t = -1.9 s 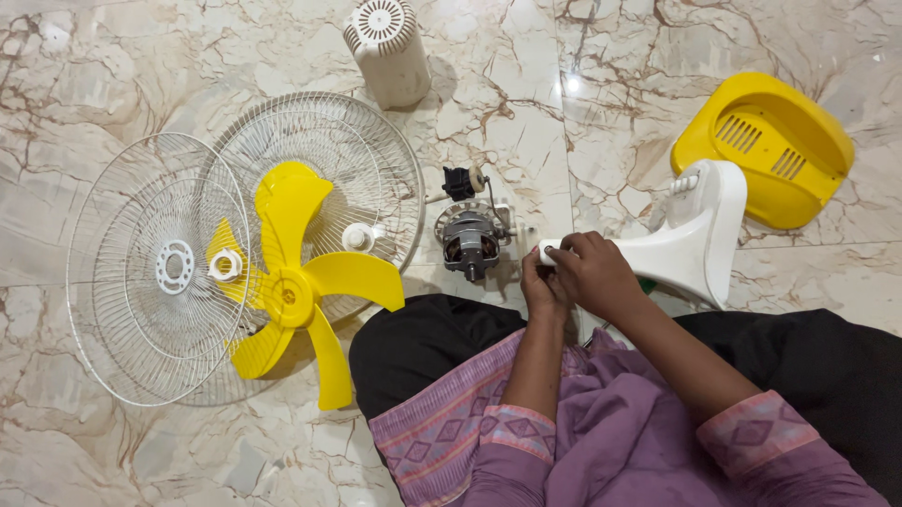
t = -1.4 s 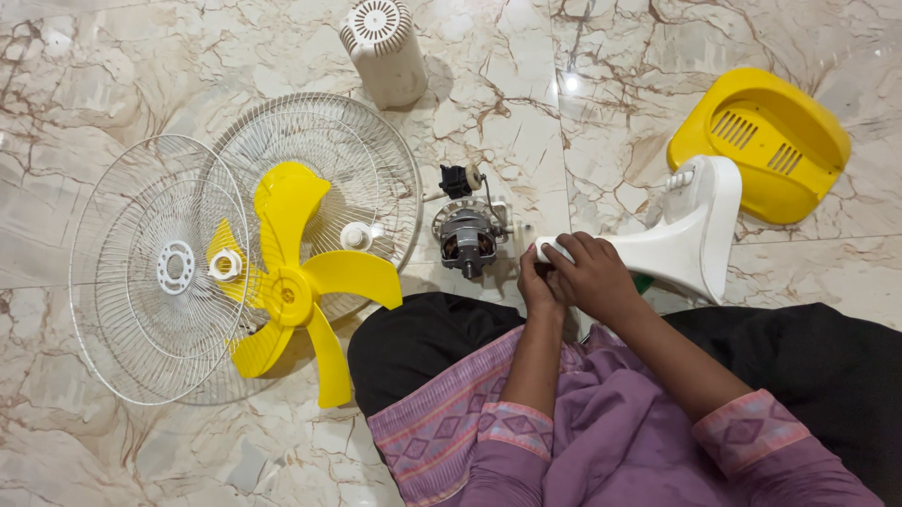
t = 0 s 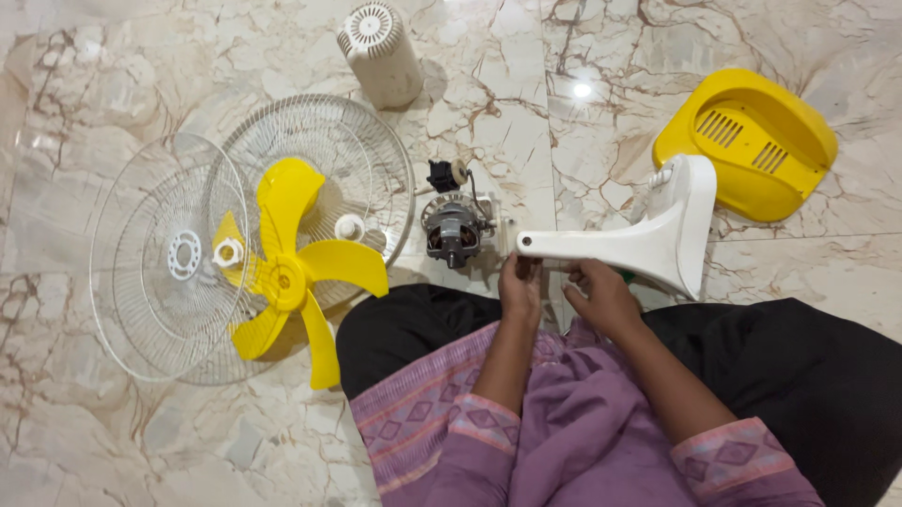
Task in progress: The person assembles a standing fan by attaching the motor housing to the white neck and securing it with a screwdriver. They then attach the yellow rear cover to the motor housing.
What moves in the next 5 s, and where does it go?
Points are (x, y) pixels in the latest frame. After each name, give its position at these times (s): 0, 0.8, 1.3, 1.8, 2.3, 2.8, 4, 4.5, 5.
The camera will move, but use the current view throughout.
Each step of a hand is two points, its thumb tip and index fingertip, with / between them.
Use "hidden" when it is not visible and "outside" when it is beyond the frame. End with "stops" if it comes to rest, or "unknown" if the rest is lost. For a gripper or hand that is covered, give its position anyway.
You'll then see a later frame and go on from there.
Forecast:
white fan neck stand: (644, 245) (656, 239) (654, 233) (652, 232) (653, 227) (654, 228) (643, 228) stops
left hand: (509, 254)/(520, 249) (515, 244)/(523, 242) (518, 244)/(525, 242) (515, 243)/(521, 243) (519, 242)/(521, 240) (526, 243)/(518, 240) (523, 239)/(515, 244) (517, 235)/(516, 241) (512, 239)/(514, 245)
right hand: (565, 290)/(569, 269) (574, 262)/(572, 247) (564, 260)/(567, 229) (564, 261)/(563, 217) (562, 258)/(562, 214) (567, 252)/(567, 215) (565, 255)/(561, 221) (549, 256)/(535, 237) (549, 252)/(535, 240)

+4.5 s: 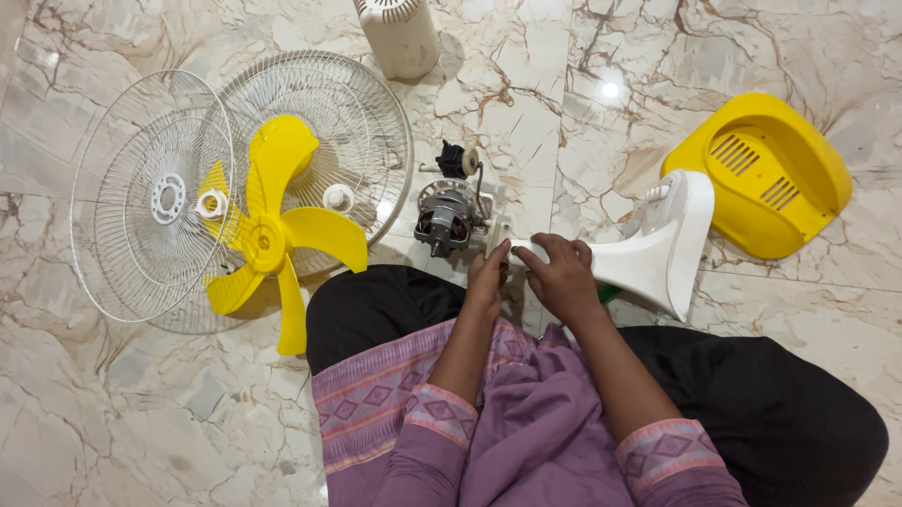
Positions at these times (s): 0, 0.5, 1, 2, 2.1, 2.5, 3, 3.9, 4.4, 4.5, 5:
white fan neck stand: (637, 259) (638, 264) (638, 264) (637, 254) (638, 254) (636, 246) (616, 247) (642, 199) stops
metal fan motor: (445, 215) (445, 215) (445, 215) (445, 215) (445, 215) (433, 222) (422, 240) (449, 242) stops
metal bolt: hidden hidden hidden hidden hidden hidden hidden hidden (515, 241) (515, 233) (506, 215)
left hand: (506, 242)/(505, 247) (501, 245)/(503, 250) (507, 260)/(496, 254) (500, 267)/(510, 247) (500, 266)/(508, 249) (499, 249)/(501, 245) (497, 264)/(502, 229) (498, 223)/(503, 197) (499, 225)/(502, 206) stops
right hand: (532, 272)/(520, 250) (533, 268)/(519, 253) (528, 268)/(518, 254) (553, 278)/(560, 230) (573, 272)/(571, 230) (582, 282)/(563, 239) (594, 269)/(574, 250) (524, 281)/(512, 262) (515, 254)/(520, 248) (516, 246)/(519, 239) (501, 227)/(506, 220)

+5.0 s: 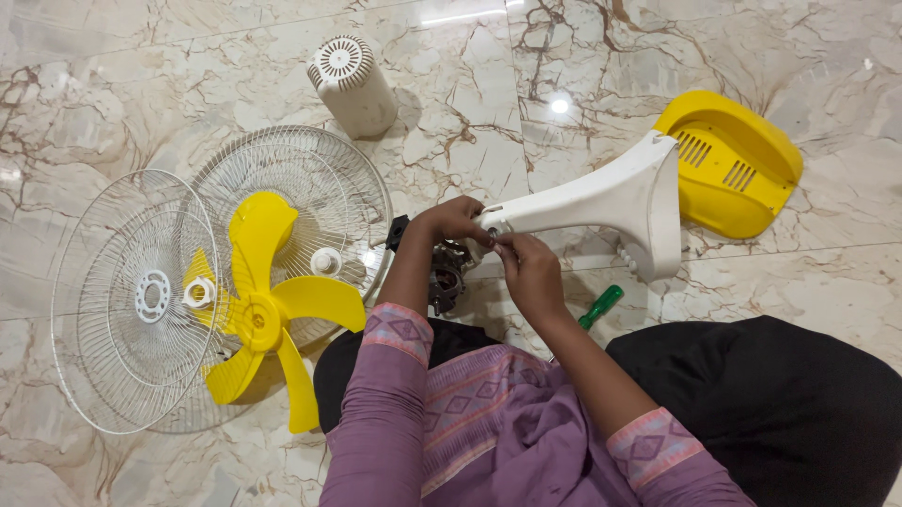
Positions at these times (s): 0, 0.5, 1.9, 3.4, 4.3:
green-handled screwdriver: (591, 315) (591, 315) (591, 315) (579, 317) (518, 295)
right hand: (498, 248)/(501, 241) (491, 244)/(494, 239) (493, 233)/(498, 220) (592, 331)/(601, 319) (521, 316)/(527, 289)

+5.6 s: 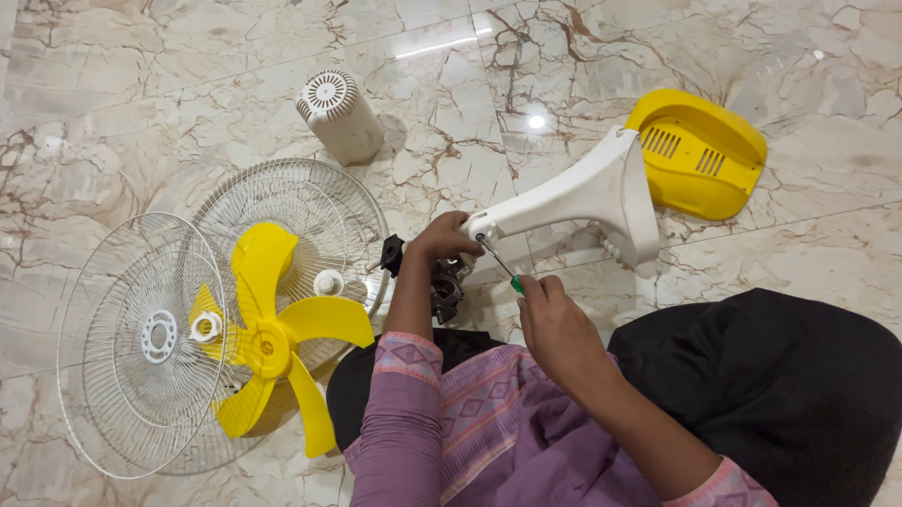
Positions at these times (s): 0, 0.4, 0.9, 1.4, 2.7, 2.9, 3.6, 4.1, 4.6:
white fan neck stand: (595, 190) (593, 187) (591, 183) (562, 163) (585, 168) (585, 167) (574, 160) stops
green-handled screwdriver: hidden (515, 285) (518, 292) (518, 301) (552, 297) (567, 292) (553, 300) stops
left hand: (478, 254)/(477, 235) (480, 252)/(475, 225) (484, 255)/(473, 230) (483, 252)/(462, 231) (502, 256)/(487, 235) (499, 256)/(487, 236) stops

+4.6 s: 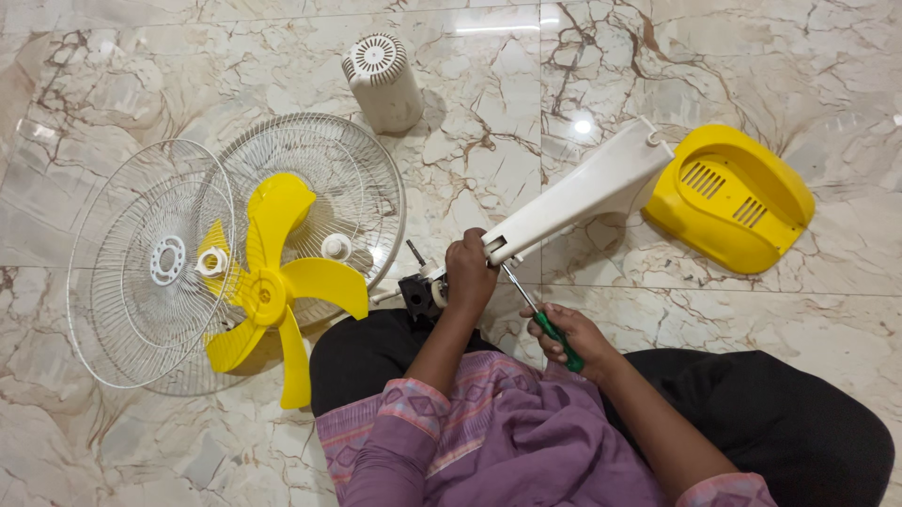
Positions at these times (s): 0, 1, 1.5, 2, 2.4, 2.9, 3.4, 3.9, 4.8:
white fan neck stand: (595, 182) (610, 199) (601, 190) (601, 186) stops
metal fan motor: (437, 290) (427, 268) (415, 258) stops
green-handled screwdriver: (541, 318) (513, 319) (510, 284) (509, 276) (511, 277) (515, 273) (513, 279) (513, 271) (520, 276)
left hand: (496, 257)/(485, 236) (498, 258)/(481, 225) (489, 252)/(475, 223) stops
right hand: (548, 305)/(526, 312) (514, 308)/(509, 302) (527, 280)/(516, 273) (515, 304)/(525, 280) (518, 287)/(526, 277) (522, 293)/(539, 269) (516, 311)/(527, 282) (551, 284)/(526, 280) (540, 292)/(550, 288)

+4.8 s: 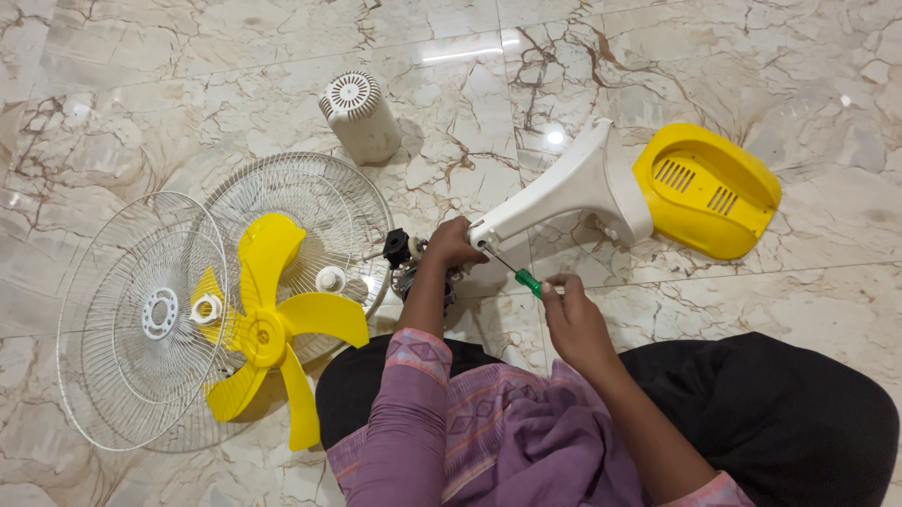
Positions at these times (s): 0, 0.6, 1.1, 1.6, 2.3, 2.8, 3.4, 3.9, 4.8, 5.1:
green-handled screwdriver: (523, 276) (509, 280) (512, 283) (512, 289) (514, 291) (515, 292) (515, 290) (511, 302) (515, 303) (521, 303)
right hand: (544, 289)/(553, 284) (524, 297)/(535, 315) (520, 314)/(533, 303) (521, 307)/(534, 291) (517, 311)/(530, 288) (528, 297)/(524, 303) (513, 300)/(525, 300) (514, 300)/(506, 306) (522, 294)/(506, 300) (523, 314)/(529, 296)

